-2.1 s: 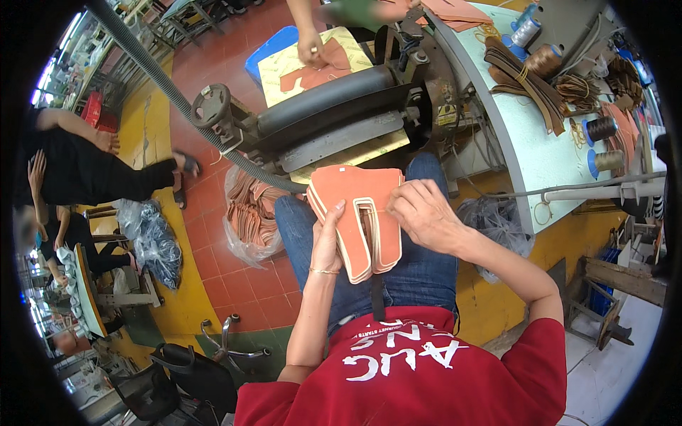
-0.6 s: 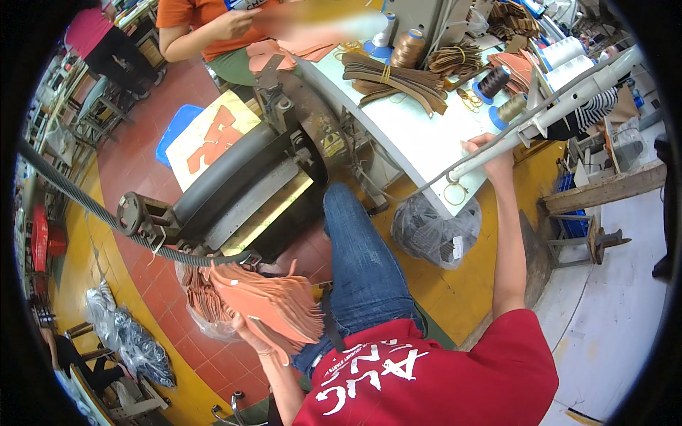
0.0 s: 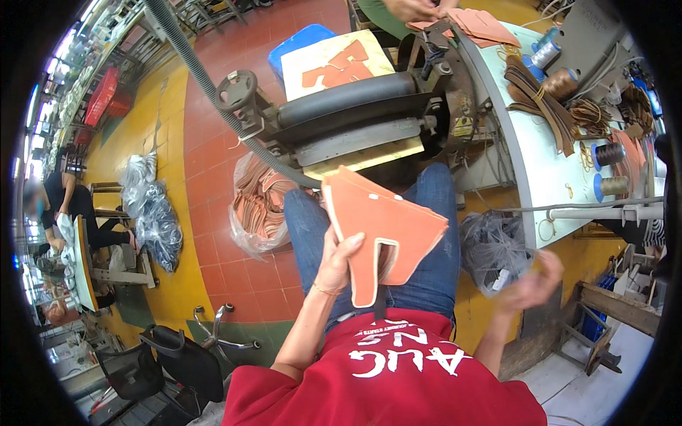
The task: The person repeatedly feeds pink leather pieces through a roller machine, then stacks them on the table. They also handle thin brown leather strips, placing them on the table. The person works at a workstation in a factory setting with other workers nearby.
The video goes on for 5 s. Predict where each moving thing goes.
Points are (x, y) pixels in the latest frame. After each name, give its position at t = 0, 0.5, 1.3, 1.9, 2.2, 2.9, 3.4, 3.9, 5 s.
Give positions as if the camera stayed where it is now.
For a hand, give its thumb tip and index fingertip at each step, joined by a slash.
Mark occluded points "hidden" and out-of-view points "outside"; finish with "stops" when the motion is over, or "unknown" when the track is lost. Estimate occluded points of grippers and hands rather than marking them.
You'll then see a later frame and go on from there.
stack of pink leather pieces: (375, 229) (396, 273) (354, 231) (373, 237) (378, 237) (342, 224) (336, 218) (324, 217) (303, 222)
left hand: (358, 237)/(360, 213) (316, 286)/(349, 244) (302, 227)/(342, 205) (370, 255)/(385, 233) (369, 250)/(386, 232) (313, 237)/(335, 210) (298, 227)/(319, 199) (288, 223)/(307, 196) (284, 232)/(302, 205)
right hand: (534, 275)/(545, 246) (426, 266)/(397, 230) (379, 240)/(412, 189) (405, 229)/(415, 201) (404, 230)/(416, 207) (386, 222)/(385, 208) (369, 206)/(367, 202) (354, 209)/(355, 204) (324, 231)/(350, 189)

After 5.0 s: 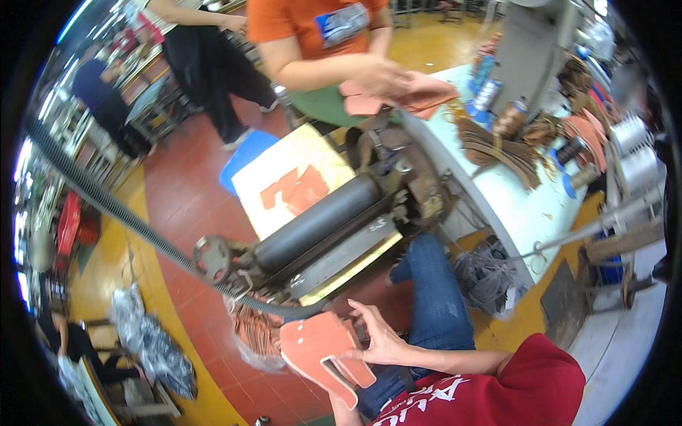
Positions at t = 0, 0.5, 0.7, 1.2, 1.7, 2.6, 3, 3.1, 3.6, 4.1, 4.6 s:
stack of pink leather pieces: (320, 349) (420, 308) (454, 312) (592, 281) (537, 210) (544, 209) (543, 209) (544, 211) (537, 211) (532, 206) (529, 207)
left hand: (306, 364)/(310, 330) (404, 327)/(404, 303) (439, 320)/(439, 307) (587, 320)/(585, 291) (494, 332)/(495, 319) outside/(627, 326) (552, 389)/(604, 288) (548, 374)/(594, 282) (427, 313)/(427, 287) (483, 172)/(484, 132) (490, 161)/(482, 132)
right hand: (344, 353)/(350, 305) (449, 321)/(440, 298) (483, 321)/(474, 299) (605, 290)/(592, 274) (560, 214)/(553, 211) (561, 212)/(565, 200) (560, 216)/(565, 202) (562, 217)/(567, 203) (560, 216)/(558, 209) (556, 215)/(556, 204) (554, 216)/(557, 204)

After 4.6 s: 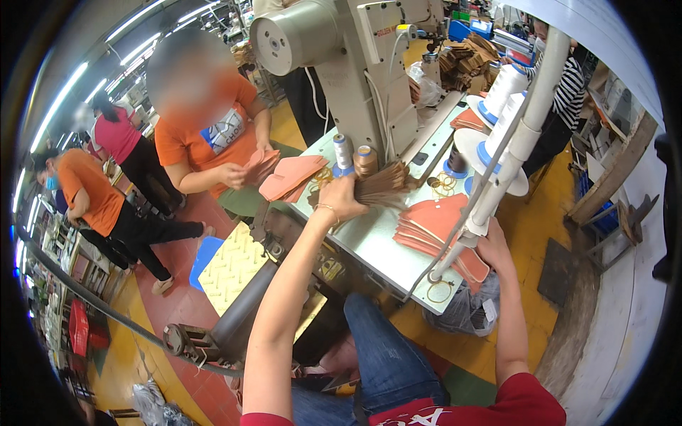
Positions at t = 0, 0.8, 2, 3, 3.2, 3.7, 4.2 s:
stack of pink leather pieces: (439, 230) (444, 232) (313, 369) (282, 388) (275, 388) (274, 402) (280, 397)
bundle of thin brown leather strips: (368, 187) (389, 186) stops
pink U-shaped leather piece: hidden hidden hidden hidden (225, 379) (242, 336) (183, 321)
left hand: (368, 209)/(357, 185) (388, 235)/(374, 213) (299, 376)/(313, 354) (274, 380)/(282, 360) (269, 381)/(275, 362) (266, 403)/(265, 381) (267, 399)/(273, 375)
right hand: (470, 226)/(474, 211) (476, 218)/(472, 209) (323, 364)/(320, 337) (291, 379)/(286, 368) (283, 369)/(276, 359) (312, 317)/(310, 312) (308, 329)/(312, 317)

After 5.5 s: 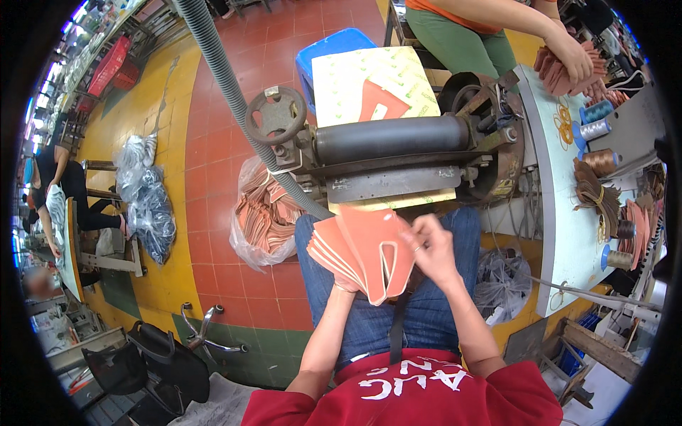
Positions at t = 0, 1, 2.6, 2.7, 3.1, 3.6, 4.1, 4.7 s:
stack of pink leather pieces: (346, 251) (352, 259) (343, 260) (343, 260) (353, 257) (344, 262) (335, 260) (353, 265)
pink U-shaped leather piece: (378, 236) (398, 100) (398, 100) (398, 100) hidden hidden hidden hidden
pink U-shaped leather piece: hidden (367, 243) (393, 102) (393, 102) (393, 102) (393, 102) (393, 102) hidden
pink U-shaped leather piece: hidden hidden hidden hidden hidden (368, 244) (406, 177) (389, 104)
left hand: (336, 243)/(360, 229) (335, 241)/(364, 226) (331, 244)/(366, 230) (331, 243)/(366, 229) (326, 247)/(353, 233) (326, 255)/(349, 239) (320, 246)/(352, 228) (337, 245)/(374, 232)
right hand: (405, 232)/(416, 230) (388, 249)/(405, 215) (429, 207)/(429, 201) (427, 213)/(428, 206) (387, 235)/(395, 213) (394, 242)/(396, 230) (432, 175)/(438, 167) (418, 228)/(420, 222)

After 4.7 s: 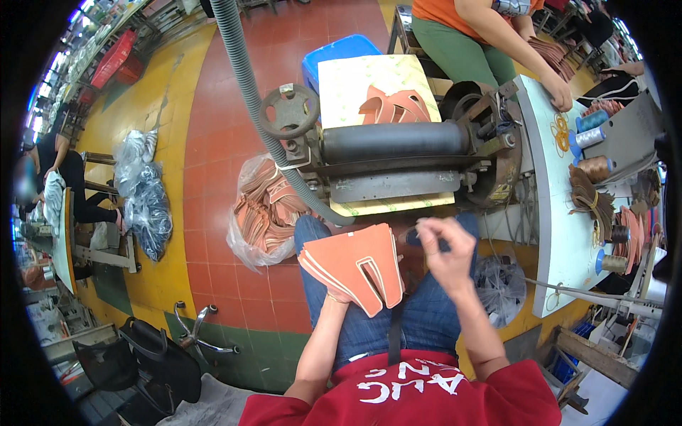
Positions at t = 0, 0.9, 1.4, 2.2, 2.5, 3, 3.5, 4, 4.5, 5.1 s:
stack of pink leather pieces: (354, 264) (352, 275) (349, 266) (371, 261) (370, 260) (361, 263) (350, 253) (362, 259) (354, 260) (350, 253)
pink U-shaped leather piece: (396, 108) (392, 116) (382, 106) (379, 104) (379, 104) (379, 104) (379, 104) hidden hidden hidden
pink U-shaped leather piece: hidden hidden hidden hidden hidden (392, 250) (412, 194) (383, 102) stops
pink U-shaped leather piece: hidden hidden hidden hidden hidden hidden hidden hidden (379, 234) (415, 191)
left hand: (338, 244)/(375, 233) (327, 268)/(349, 254) (337, 250)/(368, 238) (349, 243)/(381, 232) (349, 243)/(376, 233) (347, 246)/(371, 235) (328, 241)/(356, 226) (336, 242)/(365, 231) (342, 243)/(364, 233) (327, 245)/(351, 230)
right hand: (421, 227)/(422, 221) (399, 97)/(397, 90) (347, 100)/(368, 102) (403, 249)/(413, 222) (409, 243)/(418, 222) (416, 250)/(422, 248) (430, 200)/(432, 195) (405, 239)/(413, 220) (398, 247)/(408, 241) (430, 203)/(428, 200)

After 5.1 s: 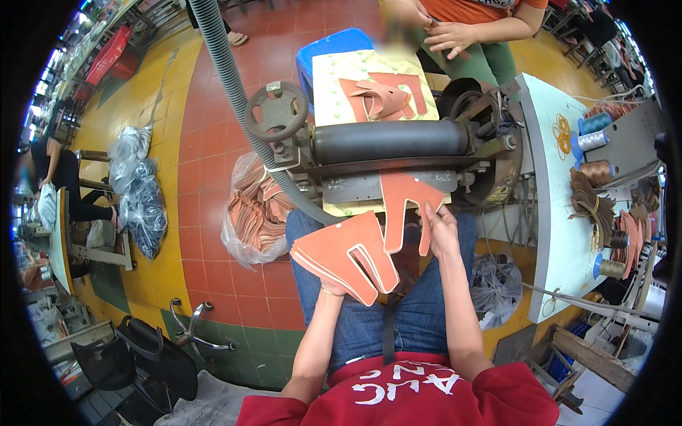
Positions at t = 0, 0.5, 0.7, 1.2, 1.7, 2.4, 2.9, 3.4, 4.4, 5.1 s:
stack of pink leather pieces: (343, 253) (347, 261) (356, 262) (350, 265) (327, 258) (339, 272) (328, 262) (313, 273) (331, 262) (334, 252)
pink U-shaped leather piece: (409, 196) (370, 107) (370, 107) (370, 107) (370, 107) (370, 107) (370, 107) (370, 107) hidden hidden
pink U-shaped leather piece: hidden hidden hidden (372, 256) (388, 221) (360, 266) (392, 311) (403, 192) (369, 108) (369, 108)
pink U-shaped leather piece: hidden hidden hidden hidden hidden hidden hidden hidden (372, 262) (356, 302)
left hand: (320, 245)/(345, 230) (333, 244)/(366, 232) (330, 246)/(360, 234) (338, 248)/(364, 237) (321, 247)/(344, 234) (348, 245)/(370, 235) (337, 241)/(355, 226) (312, 252)/(331, 234) (341, 242)/(360, 227) (344, 234)/(369, 222)
right hand: (426, 203)/(423, 200) (406, 241)/(411, 226) (389, 240)/(399, 217) (395, 253)/(399, 239) (417, 214)/(415, 210) (393, 258)/(386, 250) (416, 293)/(412, 285) (427, 189)/(423, 185) (395, 253)/(400, 250) (389, 326)/(381, 321)

